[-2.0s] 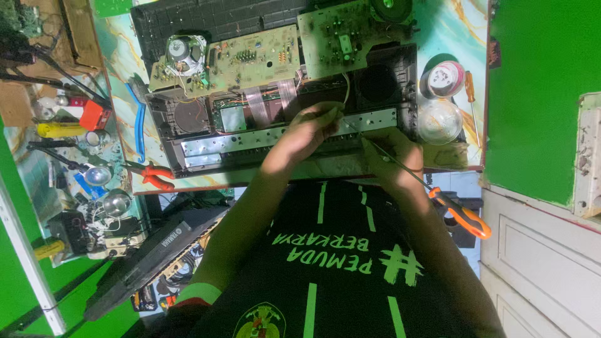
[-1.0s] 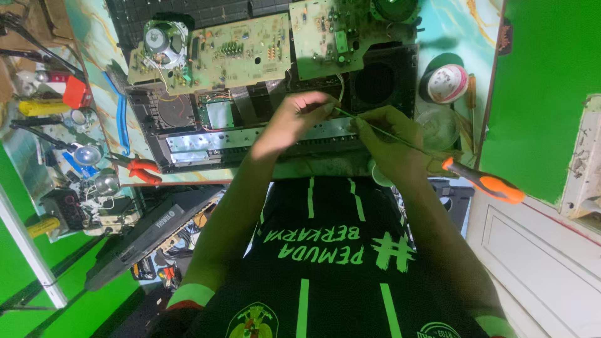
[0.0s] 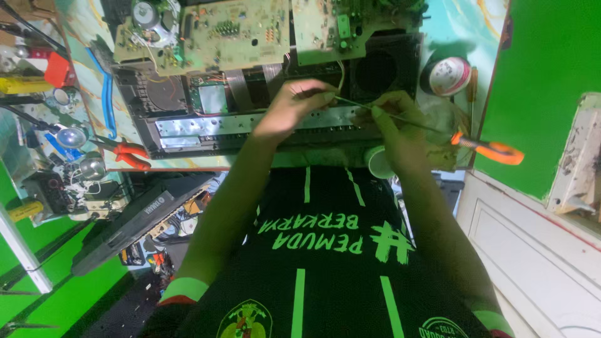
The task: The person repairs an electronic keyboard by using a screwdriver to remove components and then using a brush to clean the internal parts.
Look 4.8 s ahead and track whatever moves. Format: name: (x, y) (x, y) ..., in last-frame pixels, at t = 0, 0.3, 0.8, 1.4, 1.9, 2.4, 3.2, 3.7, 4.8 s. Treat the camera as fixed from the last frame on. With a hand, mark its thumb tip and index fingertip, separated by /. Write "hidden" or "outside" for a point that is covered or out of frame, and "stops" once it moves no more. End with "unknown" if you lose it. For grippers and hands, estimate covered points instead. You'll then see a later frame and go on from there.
orange and black screwdriver: (441, 134) (444, 135) (445, 140) (404, 140) (389, 144) (388, 133) (391, 120) (383, 152) (382, 110)
thin white cable: (342, 79) (342, 79) (342, 79) (343, 86) (343, 89) (345, 89) (343, 104) (343, 104) hidden
left hand: (330, 99)/(337, 95) (340, 104)/(343, 98) (338, 94)/(333, 73) (341, 102)/(338, 85) (342, 102)/(336, 84) (344, 99)/(338, 83) (344, 106)/(336, 91) (380, 154)/(396, 122) (373, 114)/(376, 92)
right hand: (377, 111)/(377, 107) (374, 112)/(377, 111) (384, 109)/(387, 105) (361, 104)/(365, 99) (356, 101)/(361, 94) (356, 98)/(360, 92) (362, 97)/(364, 94) (354, 115)/(358, 100) (381, 122)/(385, 98)

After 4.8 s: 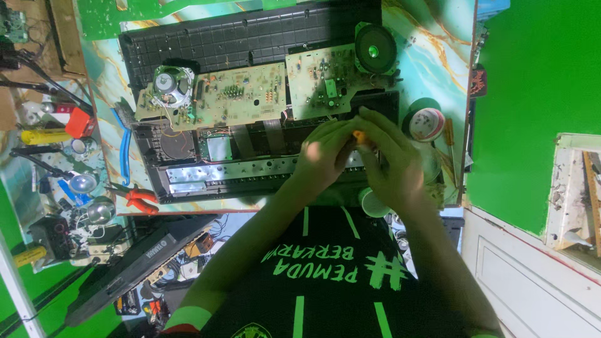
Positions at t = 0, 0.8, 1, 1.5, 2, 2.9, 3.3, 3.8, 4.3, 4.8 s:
orange and black screwdriver: (361, 137) (359, 126) (353, 120) (344, 125) (345, 127) (342, 123) (350, 123) (341, 129) (343, 123) (337, 120)
left hand: (355, 141)/(356, 123) (353, 134)/(355, 117) (342, 125)/(350, 112) (330, 140)/(338, 127) (329, 139)/(335, 130) (336, 135)/(341, 124) (337, 133)/(342, 120) (334, 134)/(338, 125) (333, 120)/(338, 112) (336, 124)/(337, 115)
right hand: (359, 146)/(360, 127) (360, 127)/(362, 110) (361, 128)/(357, 108) (352, 135)/(350, 112) (350, 129)/(342, 113) (346, 133)/(340, 112) (345, 126)/(345, 109) (347, 132)/(342, 116) (348, 127)/(345, 109) (343, 121)/(339, 112)

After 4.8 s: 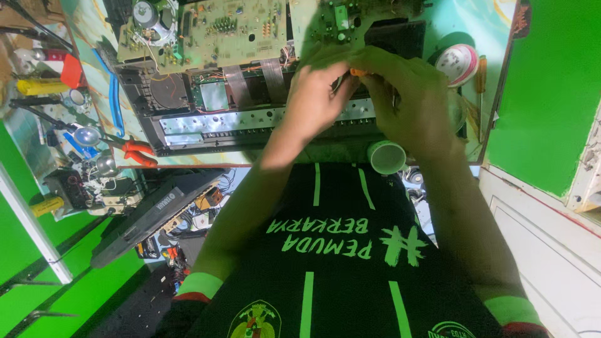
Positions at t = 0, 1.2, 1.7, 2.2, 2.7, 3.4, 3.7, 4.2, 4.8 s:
orange and black screwdriver: (357, 72) (350, 71) (368, 86) (417, 143) (381, 152) (352, 119) (354, 117) (346, 116) (349, 134)
left hand: (353, 78)/(356, 66) (344, 81)/(351, 69) (366, 96)/(379, 69) (370, 160)/(379, 151) (341, 161)/(342, 151) (314, 127)/(321, 120) (316, 125)/(321, 119) (316, 125)/(312, 119) (268, 132)/(267, 123)
right hand: (366, 73)/(362, 62) (356, 85)/(351, 61) (380, 100)/(377, 73) (443, 143)/(461, 132) (402, 161)/(405, 146) (368, 121)/(368, 113) (370, 120)/(366, 109) (362, 121)/(358, 110) (347, 126)/(345, 123)

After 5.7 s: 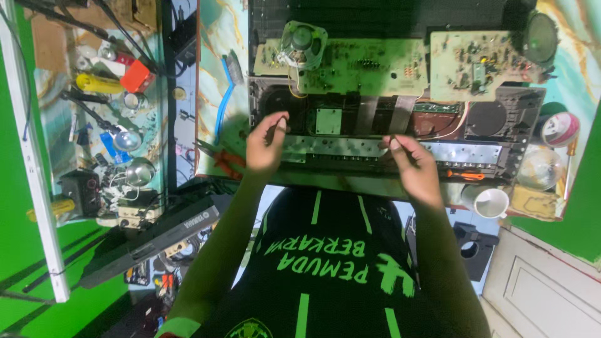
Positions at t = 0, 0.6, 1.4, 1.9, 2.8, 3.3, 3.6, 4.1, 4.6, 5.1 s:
long beige circuit board: (343, 66) (352, 74) (349, 84) (348, 95) (350, 90) (297, 66) stops
short beige circuit board: (477, 66) (477, 66) (477, 66) (477, 66) (477, 66) (477, 66) (477, 66) (477, 66) (431, 48) (409, 54)
left hand: (284, 124)/(286, 116) (304, 97)/(304, 99) (303, 99)/(303, 94) (301, 101)/(301, 98) (300, 109)/(297, 105) (325, 122)/(324, 123) (352, 121)/(358, 121) (361, 101)/(365, 100) (356, 94)/(357, 103) (348, 93)/(350, 101)
right hand: (394, 143)/(388, 138) (388, 107)/(390, 111) (392, 104)/(388, 108) (392, 105)/(385, 109) (399, 115)/(398, 111) (428, 128)/(419, 121) (457, 124)/(447, 116) (488, 99)/(478, 89) (466, 68)/(467, 60) (452, 68)/(458, 60)

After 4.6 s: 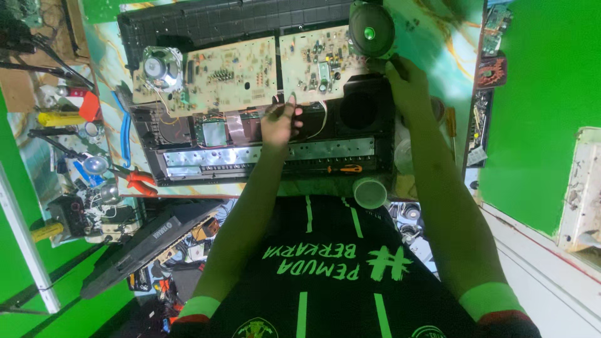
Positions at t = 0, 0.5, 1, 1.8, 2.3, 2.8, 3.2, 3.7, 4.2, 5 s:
short beige circuit board: (324, 64) (314, 67) (311, 67) (309, 69) (307, 79) (297, 86) (297, 86) hidden hidden hidden
thin white cable: (319, 130) (319, 130) (319, 130) (319, 130) (319, 130) (319, 130) (309, 125) (307, 120) (305, 120) (358, 125)
left hand: (293, 99)/(297, 107) (286, 99)/(290, 106) (278, 104)/(284, 99) (278, 104)/(284, 95) (274, 107)/(281, 97) (252, 131)/(249, 125) (255, 128)/(250, 123) (248, 141)/(244, 126) (253, 140)/(252, 131) (240, 140)/(236, 130)
right hand: (391, 67)/(393, 58) (377, 68)/(383, 59) (386, 66)/(385, 72) (378, 66)/(379, 60) (378, 77)/(383, 66) (320, 121)/(320, 111) (307, 125)/(305, 117) (306, 124)/(305, 117) (305, 117)/(304, 119) (296, 135)/(296, 129)

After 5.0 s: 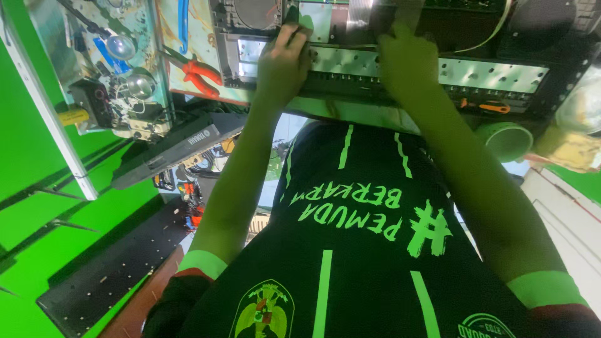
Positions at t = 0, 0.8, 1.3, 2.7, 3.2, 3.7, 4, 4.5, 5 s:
thin white cable: (470, 48) (376, 43) (380, 52) (407, 51) (417, 46) (441, 47) (560, 22) stops
left hand: (310, 49)/(306, 35) (308, 38)/(316, 27) (313, 51)/(314, 43) (359, 73)/(367, 52) (356, 65)/(359, 46) (355, 64)/(356, 43) (356, 65)/(358, 46) (360, 82)/(361, 64) (332, 69)/(328, 57)
right hand: (385, 52)/(386, 43) (395, 50)/(394, 39) (399, 61)/(395, 50) (430, 58)/(424, 53) (443, 53)/(436, 45) (445, 46)/(440, 29) (423, 59)/(439, 14) (436, 84)/(456, 46) (403, 53)/(404, 45)

